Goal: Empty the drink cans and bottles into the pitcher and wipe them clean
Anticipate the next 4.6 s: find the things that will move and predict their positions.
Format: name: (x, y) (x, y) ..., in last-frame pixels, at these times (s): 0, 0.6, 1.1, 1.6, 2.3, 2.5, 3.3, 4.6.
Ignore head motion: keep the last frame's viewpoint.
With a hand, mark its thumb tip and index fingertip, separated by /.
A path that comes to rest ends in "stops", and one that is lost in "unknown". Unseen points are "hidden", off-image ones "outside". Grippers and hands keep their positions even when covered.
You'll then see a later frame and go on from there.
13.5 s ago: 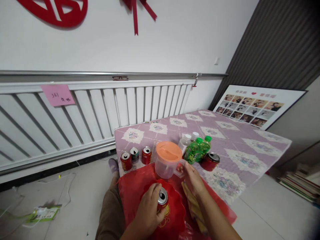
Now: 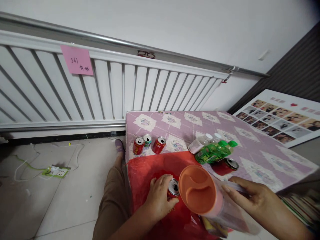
open red drink can: (173, 190) (174, 192) (174, 192) (173, 193) (171, 192) (171, 192) (182, 197) (182, 197)
left hand: (175, 200)/(173, 178) (173, 200)/(172, 178) (171, 200)/(171, 178) (167, 199)/(169, 178) (164, 196)/(167, 178) (164, 195)/(167, 176) (225, 239)/(225, 218) outside/(243, 234)

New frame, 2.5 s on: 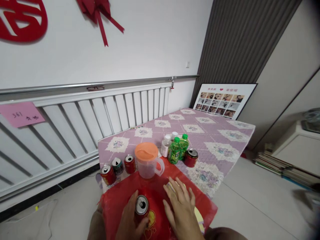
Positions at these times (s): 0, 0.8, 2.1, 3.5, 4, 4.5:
left hand: (139, 217)/(136, 193) (172, 233)/(171, 211) outside/(179, 219) outside/(177, 224) outside/(158, 230) unknown
right hand: (169, 198)/(163, 187) (160, 210)/(159, 190) (162, 211)/(162, 194) (163, 221)/(159, 199) (147, 231)/outside (157, 219)/(157, 225)

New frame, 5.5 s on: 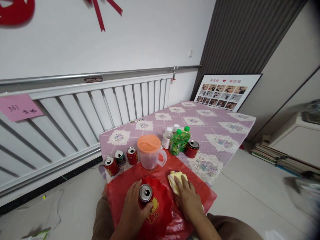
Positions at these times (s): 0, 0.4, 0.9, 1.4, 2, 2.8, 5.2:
yellow cloth with purple trim: (180, 185) (180, 185) (184, 186) (162, 194) (159, 197) stops
right hand: (179, 192)/(175, 178) (182, 191)/(176, 178) (187, 190)/(180, 175) (166, 201)/(161, 177) (161, 205)/(153, 182) (162, 207)/(152, 187) (161, 209)/(153, 187)

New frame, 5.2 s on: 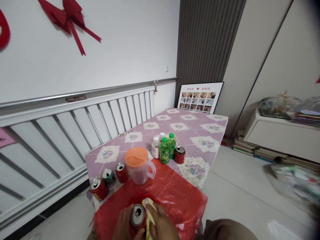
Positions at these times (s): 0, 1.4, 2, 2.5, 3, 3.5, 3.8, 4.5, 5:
right hand: (155, 227)/(145, 203) (156, 228)/(146, 205) (155, 231)/(146, 206) outside/(145, 206) (155, 239)/(146, 203) outside/(147, 206) (155, 237)/(147, 202) (156, 237)/(147, 203) outside/(148, 206)

